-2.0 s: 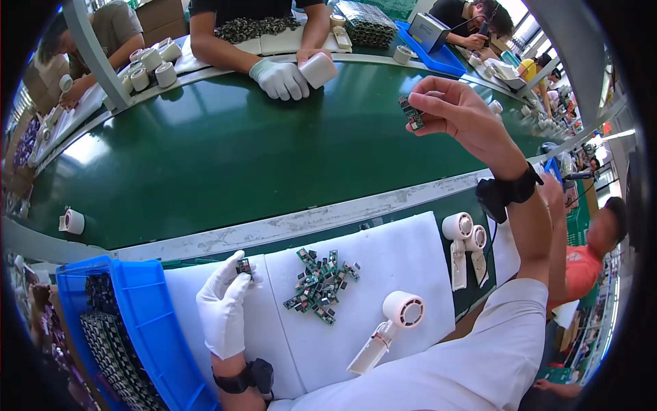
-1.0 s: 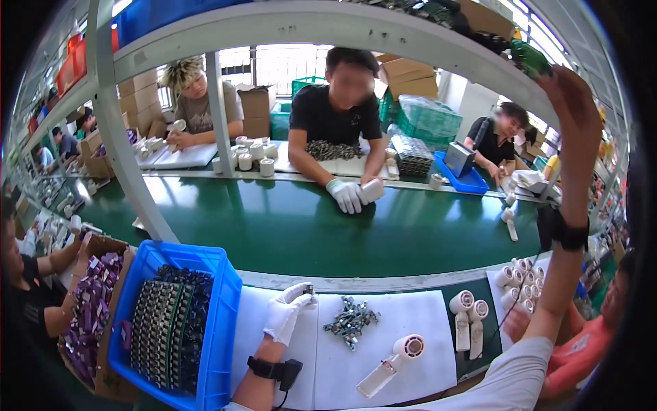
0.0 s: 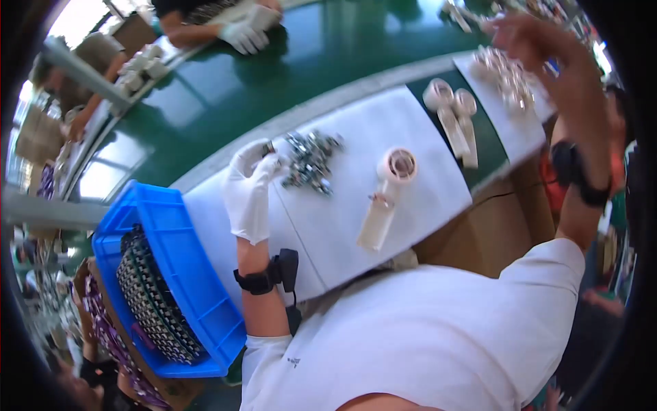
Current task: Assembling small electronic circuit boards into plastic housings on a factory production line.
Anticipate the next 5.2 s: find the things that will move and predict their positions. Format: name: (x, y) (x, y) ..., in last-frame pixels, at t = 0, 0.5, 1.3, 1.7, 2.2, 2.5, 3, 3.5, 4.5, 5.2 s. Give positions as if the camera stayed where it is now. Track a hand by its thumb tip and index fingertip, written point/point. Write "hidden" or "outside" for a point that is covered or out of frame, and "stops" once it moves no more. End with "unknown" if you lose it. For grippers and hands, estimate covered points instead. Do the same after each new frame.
white handheld fan housing: (389, 190) (389, 190) (388, 184) (398, 175) (394, 174) (394, 175) (392, 176) (393, 166) (394, 161) (401, 167)
small green circuit board: (269, 150) (346, 200) (364, 194) (375, 190) (374, 198) (373, 197) (374, 200) (367, 185) (374, 179) (387, 173)
left hand: (266, 164)/(261, 151) (348, 206)/(345, 192) (360, 202)/(359, 183) (370, 195)/(373, 183) (370, 199)/(374, 183) (369, 199)/(373, 185) (369, 202)/(372, 186) (365, 189)/(367, 176) (368, 191)/(368, 171) (375, 195)/(382, 171)
right hand: (497, 44)/(486, 28) (376, 211)/(370, 197) (379, 199)/(377, 192) (387, 192)/(387, 186) (384, 196)/(385, 189) (384, 197)/(384, 190) (384, 198)/(383, 190) (387, 194)/(386, 175) (388, 182)/(389, 176) (387, 184)/(388, 184)

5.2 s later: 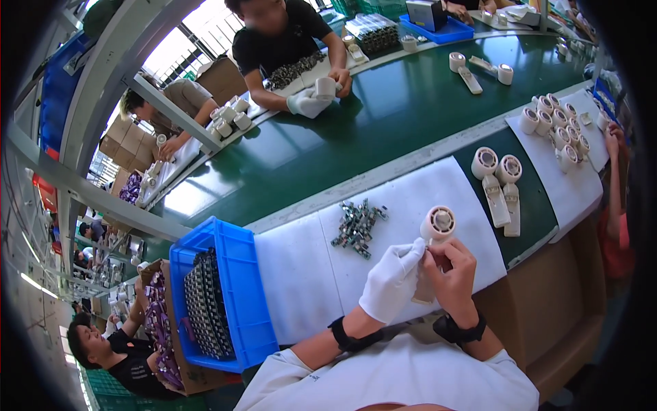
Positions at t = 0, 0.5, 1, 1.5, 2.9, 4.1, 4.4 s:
white handheld fan housing: (434, 241) (432, 246) (421, 254) (419, 252) (284, 171) stops
white handheld fan housing: (463, 71) (463, 71) (463, 71) (463, 71) (438, 71) (414, 238) (414, 238)
small green circuit board: (425, 245) (420, 251) (395, 270) (390, 270) (283, 152) stops
left hand: (416, 262)/(423, 241) (414, 258)/(416, 239) (414, 269)/(416, 248) (414, 266)/(416, 245) (357, 246)/(352, 229) (368, 254)/(364, 241) (400, 286)/(404, 272)
right hand: (427, 254)/(429, 253) (428, 254)/(429, 251) (440, 252)/(442, 256) (440, 247)/(438, 253) (410, 90)/(425, 80) (432, 275)/(444, 273) (415, 264)/(407, 252)

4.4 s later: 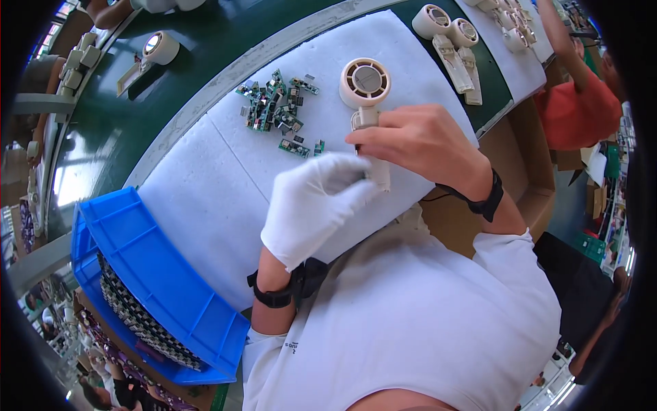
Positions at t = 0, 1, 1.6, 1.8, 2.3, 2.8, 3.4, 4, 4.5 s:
white handheld fan housing: (368, 111) (362, 110) (369, 112) (370, 114) (375, 123) stops
small green circuit board: (302, 137) (339, 134) (334, 131) (341, 133) (354, 150) (354, 150) (355, 147) (356, 148) (360, 149)
left hand: (366, 183)/(364, 162) (343, 143)/(335, 122) (338, 148)/(329, 117) (343, 149)/(336, 119) (349, 165)/(348, 132) (352, 167)/(353, 136) (349, 164)/(347, 132) (351, 166)/(354, 137) (353, 167)/(353, 136)
right hand: (373, 147)/(359, 132) (359, 140)/(351, 130) (361, 137)/(357, 131) (362, 138)/(360, 132) (372, 152)/(370, 143) (370, 157)/(367, 146) (373, 161)/(367, 152) (373, 150)/(377, 141) (374, 154)/(379, 143)

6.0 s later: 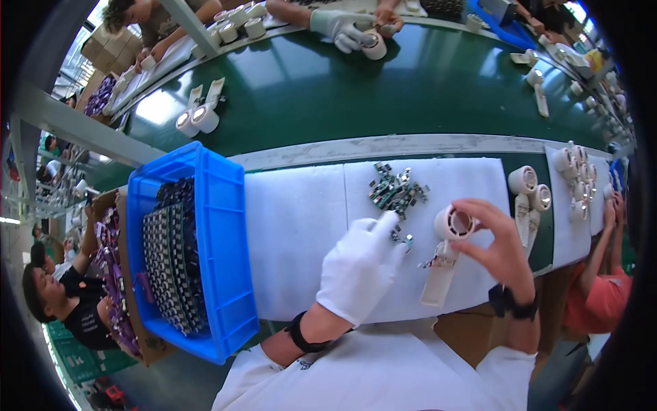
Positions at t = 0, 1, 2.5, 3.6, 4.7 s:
white handheld fan housing: (448, 248) (259, 109) stops
white handheld fan housing: (523, 198) (522, 200) (474, 244) (467, 248) (464, 253)
small green circuit board: (395, 234) (383, 240) (431, 272) (443, 249) (441, 255)
left hand: (401, 250)/(394, 222) (374, 244)/(379, 231) (427, 280)/(435, 260) (438, 258)/(443, 236) (430, 265)/(439, 245)
right hand: (459, 242)/(458, 204) (520, 193)/(523, 166) (459, 258)/(461, 245) (452, 261)/(452, 255) (447, 266)/(452, 257)

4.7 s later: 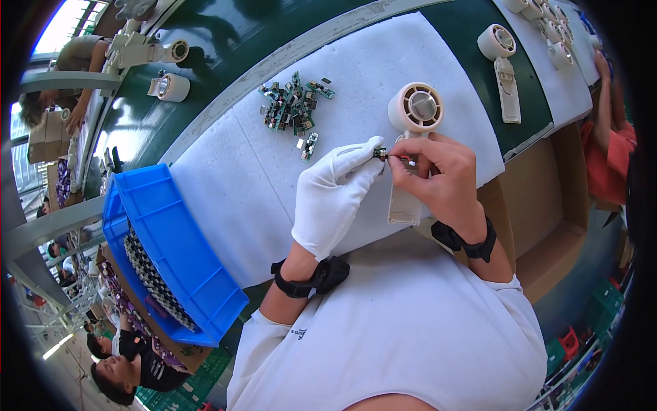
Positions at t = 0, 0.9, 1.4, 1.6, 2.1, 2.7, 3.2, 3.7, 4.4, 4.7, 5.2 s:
white handheld fan housing: (412, 140) (407, 149) (405, 146) (406, 148) (410, 144) (407, 151) (406, 147) (426, 120) (421, 116) (417, 111) (387, 18)
small green circuit board: (380, 153) (384, 162) (382, 155) (385, 159) (389, 160) (373, 161) (369, 161) (399, 132) (410, 124) (406, 125) (364, 48)
left hand: (373, 169)/(375, 142) (376, 175)/(380, 151) (376, 170)/(380, 146) (377, 175)/(382, 152) (383, 176)/(384, 152) (365, 170)/(366, 150) (360, 174)/(363, 152) (389, 148)/(390, 123) (399, 143)/(405, 111) (399, 149)/(404, 116) (318, 170)/(318, 149)
right hand: (397, 163)/(397, 150) (400, 177)/(399, 165) (401, 176)/(390, 166) (401, 182)/(389, 173) (407, 163)/(410, 158) (388, 168)/(394, 162) (385, 167)/(392, 163) (414, 139)/(420, 130) (418, 136)/(420, 130) (414, 144)/(416, 134) (374, 18)/outside

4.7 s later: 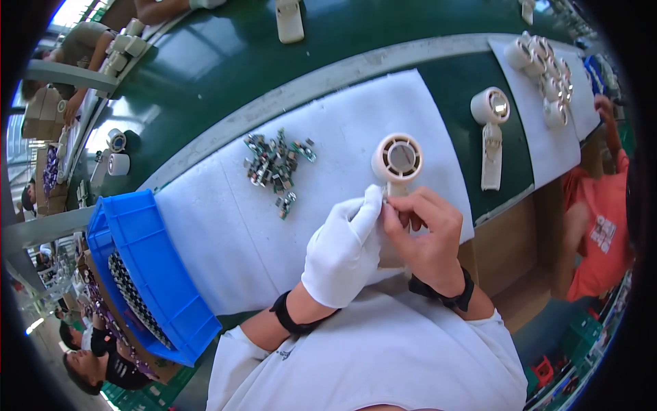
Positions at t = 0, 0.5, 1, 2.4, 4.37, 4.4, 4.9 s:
white handheld fan housing: (396, 187) (378, 95) (252, 17) stops
white handheld fan housing: (288, 16) (288, 16) (268, 17) (395, 206) (377, 210) (377, 209) (383, 208)
small green circuit board: (384, 199) (354, 110) hidden hidden hidden hidden hidden
small green circuit board: (286, 204) (286, 204) (285, 208) (300, 233) (342, 217) (344, 216) (355, 219)
left hand: (374, 221)/(382, 195) (295, 228)/(296, 210) (299, 226)/(296, 210) (292, 239)/(296, 219) (338, 230)/(337, 202) (339, 229)/(338, 201) (345, 229)/(348, 201)
right hand: (389, 218)/(393, 209) (369, 80)/(359, 50) (272, 26)/(288, 32) (389, 231)/(381, 214) (361, 226)/(363, 218) (361, 224)/(363, 216) (363, 222)/(370, 216)

